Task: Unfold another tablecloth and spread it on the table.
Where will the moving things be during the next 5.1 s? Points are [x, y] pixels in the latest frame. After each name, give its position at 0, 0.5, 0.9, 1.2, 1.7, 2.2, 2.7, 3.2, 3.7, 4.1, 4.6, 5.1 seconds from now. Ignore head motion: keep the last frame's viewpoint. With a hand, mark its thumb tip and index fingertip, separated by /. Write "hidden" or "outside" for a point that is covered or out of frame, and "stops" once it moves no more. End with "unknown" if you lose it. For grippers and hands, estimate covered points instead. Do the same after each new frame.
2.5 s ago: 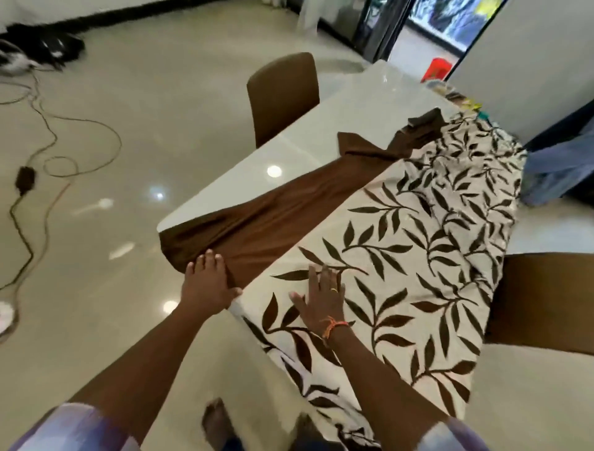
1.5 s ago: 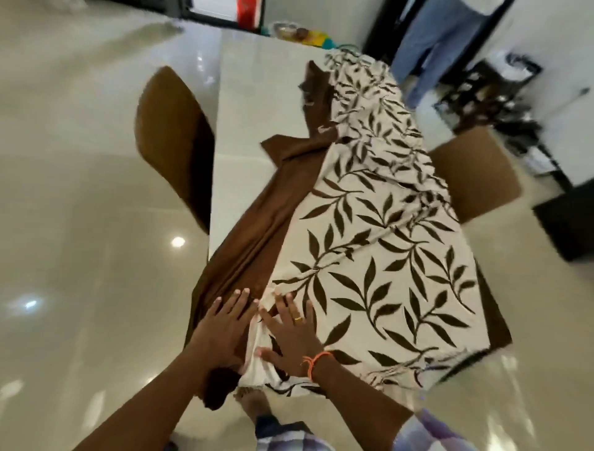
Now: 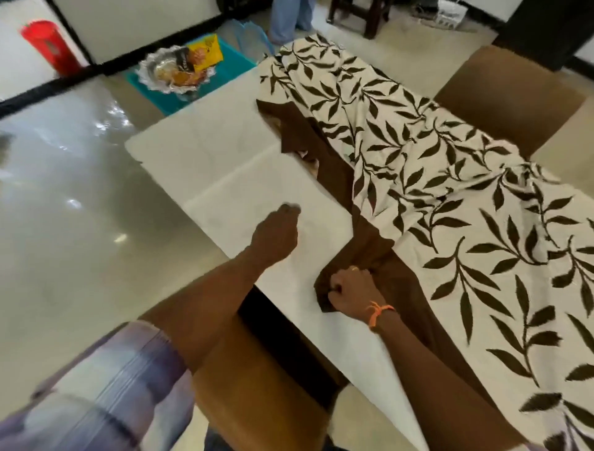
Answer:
leaf-patterned tablecloth with brown border: [427, 177] [397, 155] [357, 152] [315, 138] [296, 133] [331, 170] [389, 207] [403, 219] [409, 220] [407, 217] [380, 204] [374, 200]
left hand: [290, 227]/[294, 210] [267, 161]/[275, 160] [135, 147]/[146, 144] [117, 125]/[130, 124] [157, 176]/[177, 161] [211, 225]/[228, 210] [252, 309]/[280, 277] [259, 302]/[279, 279] [261, 300]/[282, 281] [276, 278]/[291, 257] [246, 248]/[247, 202] [239, 264]/[238, 214]
right hand: [332, 291]/[336, 296] [339, 258]/[337, 253] [237, 240]/[252, 219] [195, 215]/[205, 221] [196, 196]/[208, 199] [301, 310]/[309, 317] outside outside [464, 433]/outside [382, 360]/[422, 364] [346, 312]/[389, 312] [324, 320]/[365, 315]

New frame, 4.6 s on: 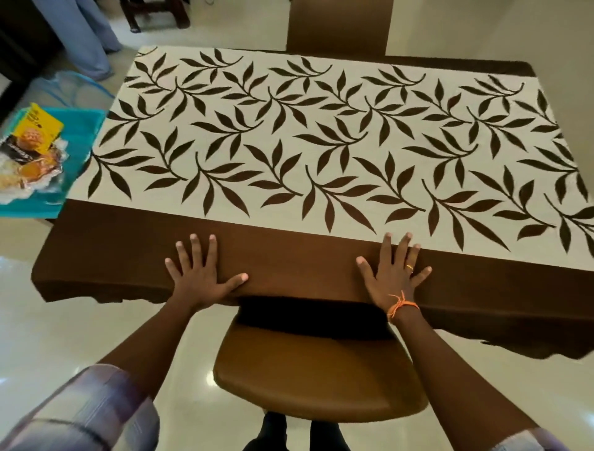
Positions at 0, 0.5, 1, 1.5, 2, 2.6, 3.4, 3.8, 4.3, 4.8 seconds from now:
leaf-patterned tablecloth with brown border: [325, 158] [318, 158] [323, 161] [324, 159] [325, 164] [327, 171] [393, 169] [414, 153] [524, 133] [493, 72]
left hand: [244, 274]/[212, 236] [249, 291]/[212, 252] [253, 308]/[220, 265] [251, 276]/[225, 256] [258, 282]/[244, 252] [280, 288]/[256, 257] [427, 297]/[416, 292] [493, 244]/[472, 224] [552, 219]/[543, 224] [519, 111]/[505, 110]
right hand: [360, 258]/[388, 233] [349, 278]/[373, 250] [361, 292]/[383, 261] [368, 285]/[390, 263] [371, 296]/[392, 267] [394, 299]/[418, 272] [525, 285]/[522, 278] [585, 245]/[583, 238] outside [580, 66]/[569, 69]

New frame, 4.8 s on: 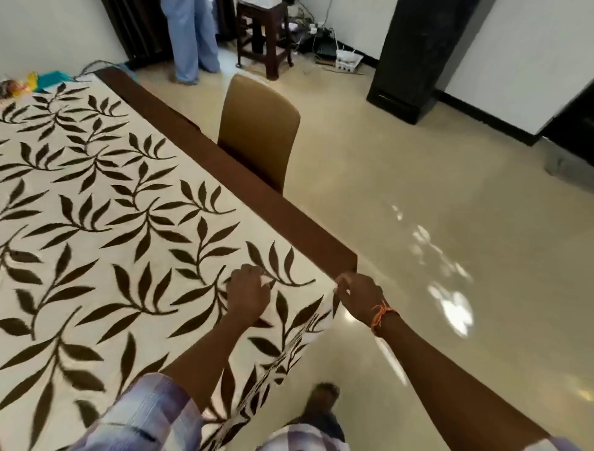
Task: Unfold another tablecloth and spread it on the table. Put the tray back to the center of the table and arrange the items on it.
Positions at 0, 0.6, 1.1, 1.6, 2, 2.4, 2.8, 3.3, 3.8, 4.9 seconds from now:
leaf-patterned tablecloth with brown border: [121, 214] [130, 406] stops
ornate silver tray: [9, 88] [9, 88] [9, 88] [9, 88] [9, 88] [9, 88] [9, 88] outside outside [93, 48]
yellow almond packet: [28, 83] [28, 83] [28, 83] [28, 83] [28, 83] [28, 83] [28, 83] [28, 90] [14, 45] [104, 37]
orange snack packet: [2, 102] [2, 102] [2, 102] [2, 102] [2, 102] [2, 102] [2, 102] [3, 105] outside [109, 71]
handful of golden raisins: outside outside outside outside outside outside outside outside outside [68, 62]
left hand: [264, 290]/[259, 279] [281, 199]/[264, 202] [251, 143]/[248, 152] [204, 85]/[211, 80] [145, 50]/[141, 59] [41, 50]/[41, 53] [4, 83]/[14, 101] [21, 108]/[15, 105] [5, 58]/outside [138, 60]/[130, 68]
right hand: [336, 288]/[337, 284] [334, 138]/[330, 139] [276, 73]/[278, 73] [209, 43]/[209, 46] [139, 22]/[143, 23] [73, 40]/[78, 43] [20, 57]/[31, 61] [26, 84]/[21, 83] [10, 38]/[5, 37] [85, 45]/[86, 41]

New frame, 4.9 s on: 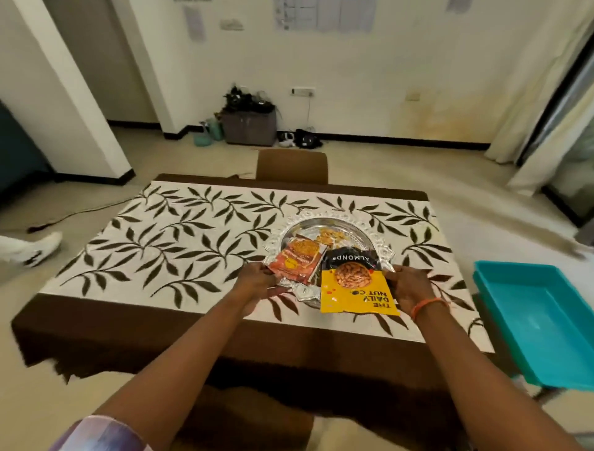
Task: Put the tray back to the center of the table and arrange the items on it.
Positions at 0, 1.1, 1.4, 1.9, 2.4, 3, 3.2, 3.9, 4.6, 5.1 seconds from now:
ornate silver tray: [329, 256] [276, 221] stops
yellow almond packet: [356, 281] [298, 234] [297, 236] [301, 229] [348, 228] [351, 268] [350, 273] stops
orange snack packet: [298, 259] [254, 228] [254, 227] [254, 225] [257, 222] [273, 215] [286, 201] [362, 212] [333, 236] [333, 236]
handful of golden raisins: [330, 238] [278, 206] [279, 205] [279, 210] [279, 210] [279, 210] [279, 210] [279, 210] [279, 210] [270, 228]
left hand: [282, 281]/[282, 272] [246, 245]/[244, 239] [246, 243]/[243, 238] [238, 245]/[224, 240] [241, 255]/[253, 245] [256, 216]/[260, 210] [272, 196]/[273, 191] [297, 227]/[289, 217] [275, 244]/[265, 235] [268, 245]/[258, 231]
right hand: [383, 276]/[382, 275] [318, 226]/[315, 223] [318, 224]/[316, 225] [315, 238]/[317, 238] [369, 231]/[362, 229] [362, 263]/[372, 255] [326, 232]/[332, 224] [367, 223]/[366, 227] [325, 235]/[317, 223] [264, 218]/[268, 202]

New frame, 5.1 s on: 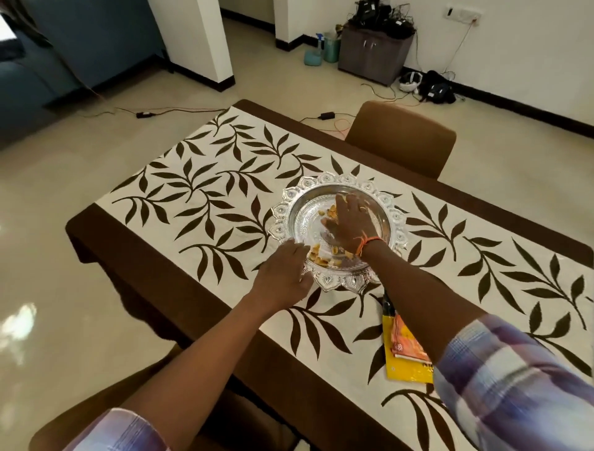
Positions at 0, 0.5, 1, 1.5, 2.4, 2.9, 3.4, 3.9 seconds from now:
handful of golden raisins: [328, 232] [343, 236] [332, 253] [329, 253] [328, 254] [276, 246] [291, 249] [314, 249]
left hand: [311, 269]/[307, 241] [308, 264]/[307, 240] [308, 264]/[306, 239] [304, 260]/[304, 233] [323, 225]/[334, 227] [275, 230]/[285, 224] [289, 232]/[303, 228] [305, 236]/[315, 236]
right hand: [324, 220]/[340, 196] [313, 258]/[307, 246] [358, 229]/[349, 205] [337, 266]/[322, 234] [318, 239]/[308, 235] [317, 243]/[326, 223] [329, 254]/[329, 255] [317, 234]/[312, 225]

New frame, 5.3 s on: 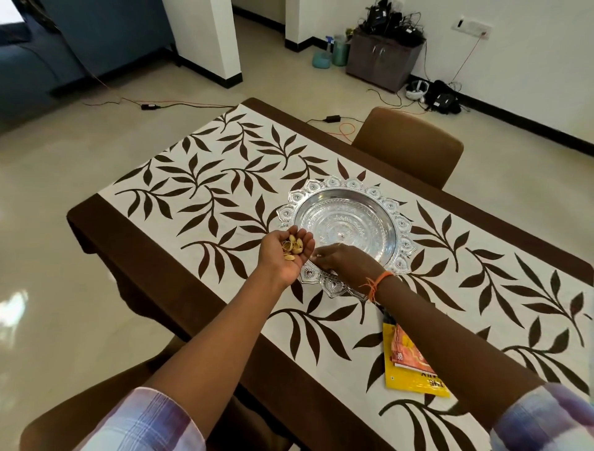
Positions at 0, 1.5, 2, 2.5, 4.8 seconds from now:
handful of golden raisins: [292, 246] [289, 245] [296, 249] [299, 248] [318, 252]
left hand: [292, 236]/[300, 230] [286, 232]/[295, 229] [292, 235]/[301, 233] [293, 234]/[303, 233] [311, 237]/[320, 239]
right hand: [324, 266]/[313, 262] [335, 269]/[321, 253] [356, 271]/[355, 272] [358, 259]/[356, 256] [349, 260]/[347, 255]

